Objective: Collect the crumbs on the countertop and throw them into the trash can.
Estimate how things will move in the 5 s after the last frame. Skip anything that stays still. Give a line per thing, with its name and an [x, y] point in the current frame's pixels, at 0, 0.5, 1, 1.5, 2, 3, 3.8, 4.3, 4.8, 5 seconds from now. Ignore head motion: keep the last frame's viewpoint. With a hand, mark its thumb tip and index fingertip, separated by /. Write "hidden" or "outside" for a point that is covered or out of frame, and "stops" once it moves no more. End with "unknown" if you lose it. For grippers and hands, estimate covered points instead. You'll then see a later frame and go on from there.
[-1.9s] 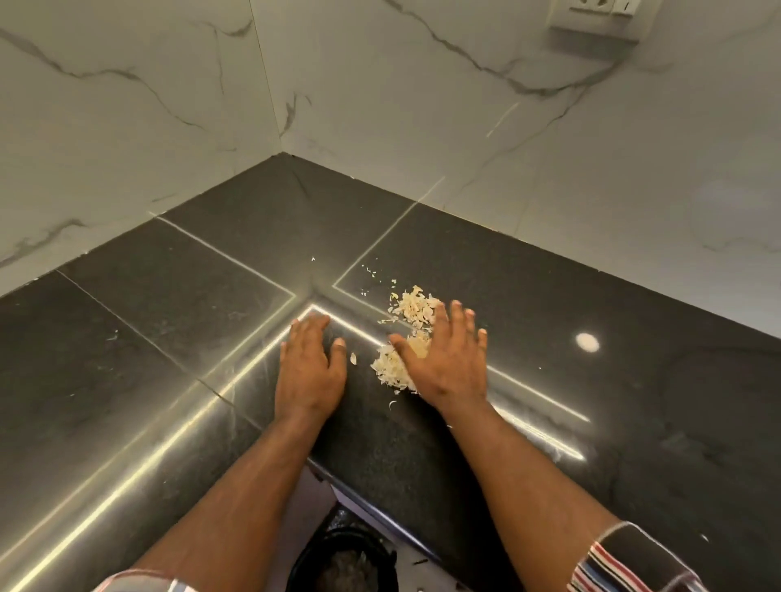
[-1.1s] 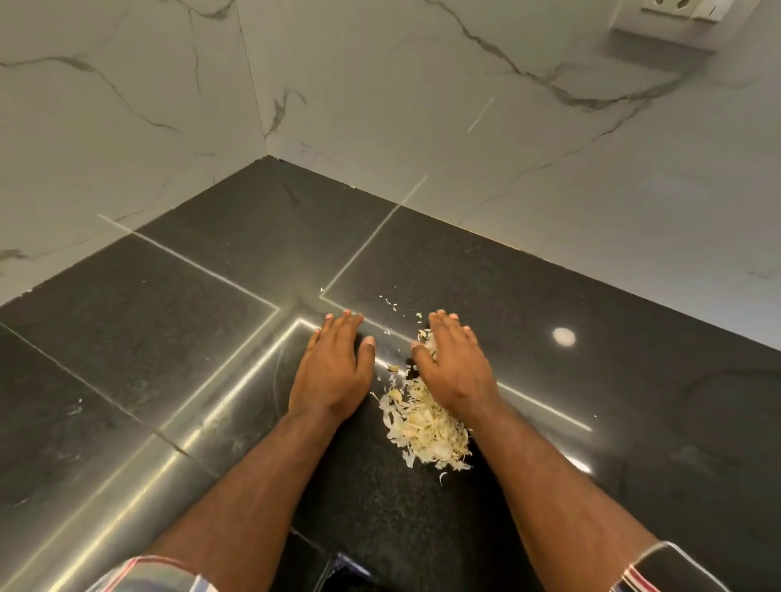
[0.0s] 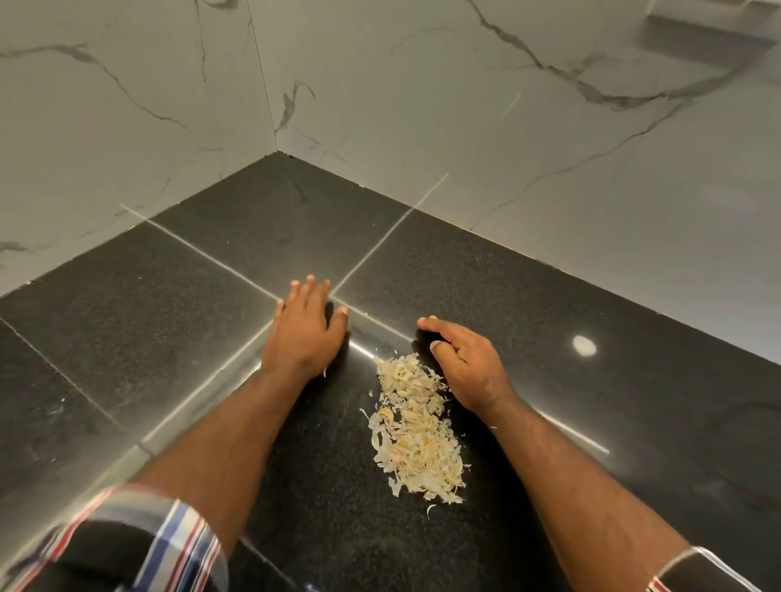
large clump of pale flaky crumbs: [415, 430] [425, 447] [421, 454] [407, 455] [387, 501] [471, 524] [469, 526] [420, 503] [410, 456] [404, 453]
left hand: [343, 306]/[325, 280] [420, 380]/[417, 344] [384, 420]/[398, 403] [378, 397]/[392, 374] [394, 417]/[400, 384] [464, 469]/[465, 436] [460, 467]/[466, 437] [413, 432]/[428, 405] [368, 429]/[391, 412] [358, 429]/[382, 412]
right hand: [436, 343]/[418, 322] [430, 354]/[410, 337] [481, 437]/[483, 399] [435, 404]/[437, 367] [393, 462]/[375, 415] [574, 536]/[583, 493] [534, 535]/[562, 492] [408, 500]/[434, 437] [393, 492]/[400, 468] [388, 482]/[401, 478]

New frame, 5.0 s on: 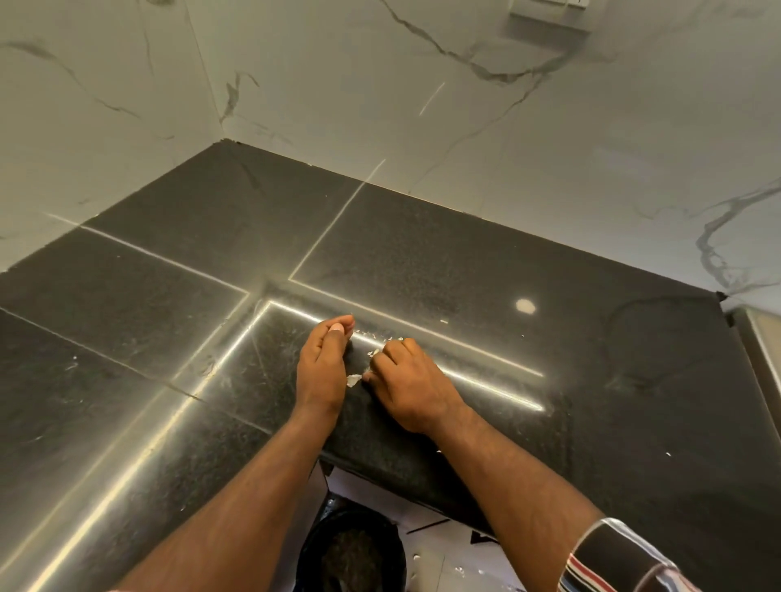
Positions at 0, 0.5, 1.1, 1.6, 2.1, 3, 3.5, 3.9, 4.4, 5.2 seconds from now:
large clump of pale flaky crumbs: [376, 356] [368, 339] [375, 324] [380, 355] [344, 354] [313, 400] [338, 498] [371, 516] [372, 513] [357, 509]
small clump of pale flaky crumbs: hidden [428, 399] [428, 399] [428, 399] [412, 383] [382, 399] [373, 396] [373, 396] [373, 396] [360, 421]
left hand: [340, 329]/[355, 318] [340, 312]/[363, 310] [371, 318]/[394, 307] [385, 323]/[401, 310] [331, 335]/[354, 315] [302, 381]/[319, 358] [329, 467]/[348, 448] [370, 475]/[391, 453] [377, 474]/[398, 453] [365, 472]/[389, 456]
right hand: [366, 372]/[376, 372] [369, 317]/[388, 342] [362, 326]/[365, 323] [376, 316]/[368, 306] [429, 340]/[432, 332] [394, 361]/[381, 344] [410, 380]/[399, 355] [414, 396]/[409, 369] [408, 391]/[394, 370] [383, 443]/[368, 417]

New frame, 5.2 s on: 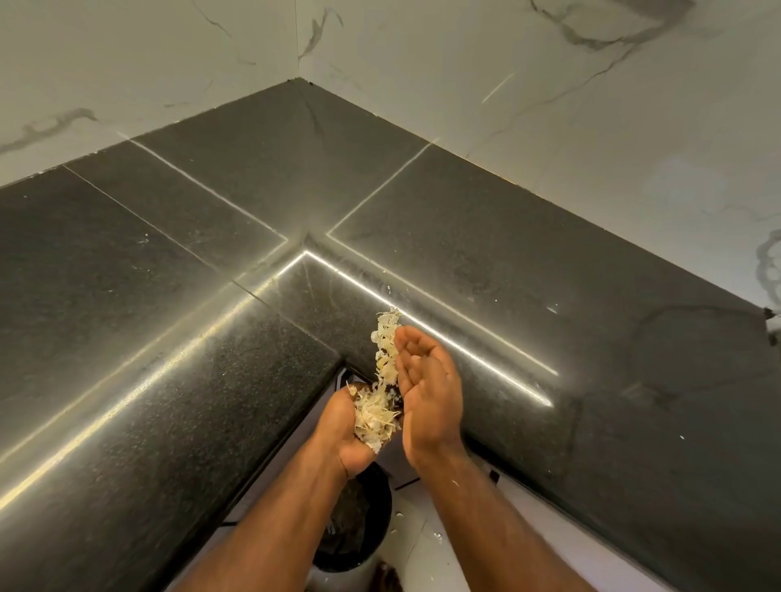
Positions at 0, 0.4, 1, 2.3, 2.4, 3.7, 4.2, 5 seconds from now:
small clump of pale flaky crumbs: [387, 348] [388, 347] [381, 362] stops
left hand: [387, 386]/[413, 376] [380, 378]/[406, 369] [377, 373]/[400, 368] unknown
right hand: [411, 358]/[402, 332] [402, 289]/[388, 274] [414, 347]/[397, 326] unknown

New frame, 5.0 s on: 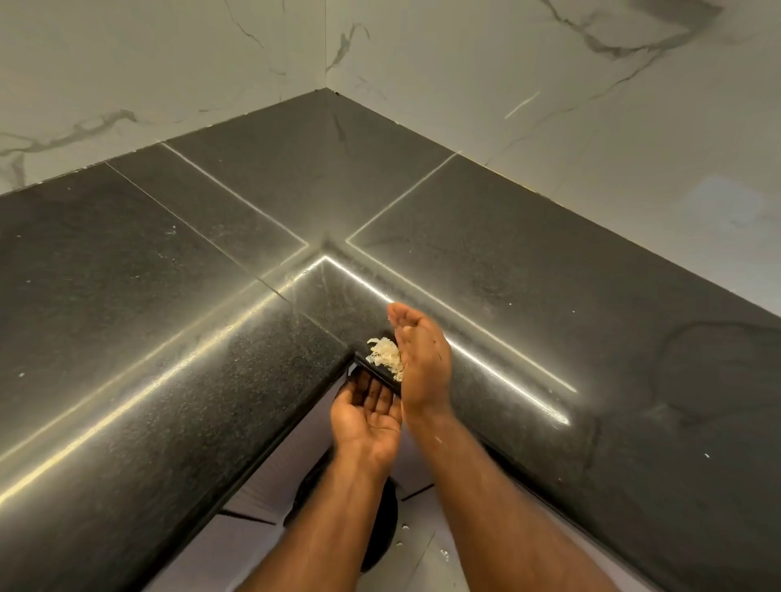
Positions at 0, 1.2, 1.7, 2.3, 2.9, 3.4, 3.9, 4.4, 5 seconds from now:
small clump of pale flaky crumbs: [386, 355] [368, 392] [416, 429] [481, 480] [475, 476] [418, 432] [403, 423] [389, 410] [380, 404]
right hand: [407, 330]/[392, 306] [382, 350]/[359, 331] [370, 391]/[352, 362] [586, 432]/[571, 402] [694, 430]/[691, 411] [464, 411]/[449, 377] [517, 301]/[521, 282] [463, 321]/[457, 297] [376, 309]/[372, 280]

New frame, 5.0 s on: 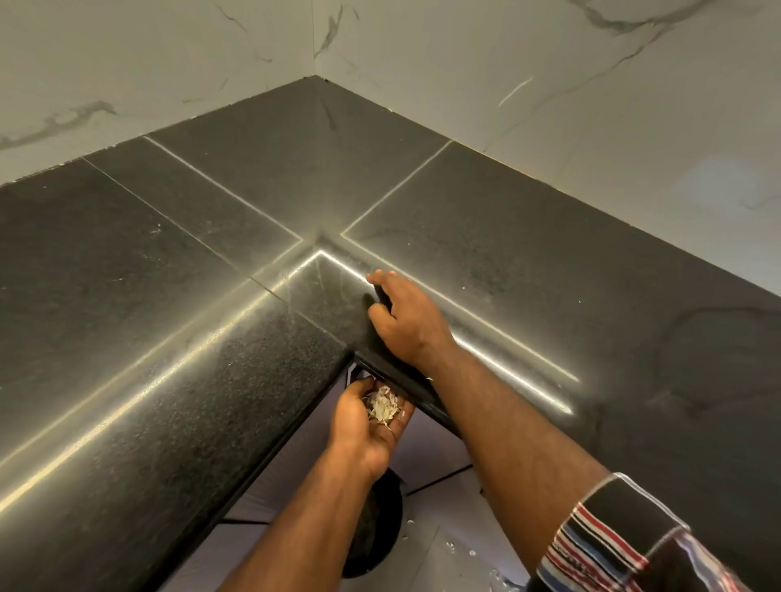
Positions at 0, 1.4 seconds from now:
small clump of pale flaky crumbs: [382, 404] [384, 529]
left hand: [377, 381]/[398, 372] [379, 506]/[404, 489]
right hand: [376, 306]/[369, 276] [425, 508]/[414, 483]

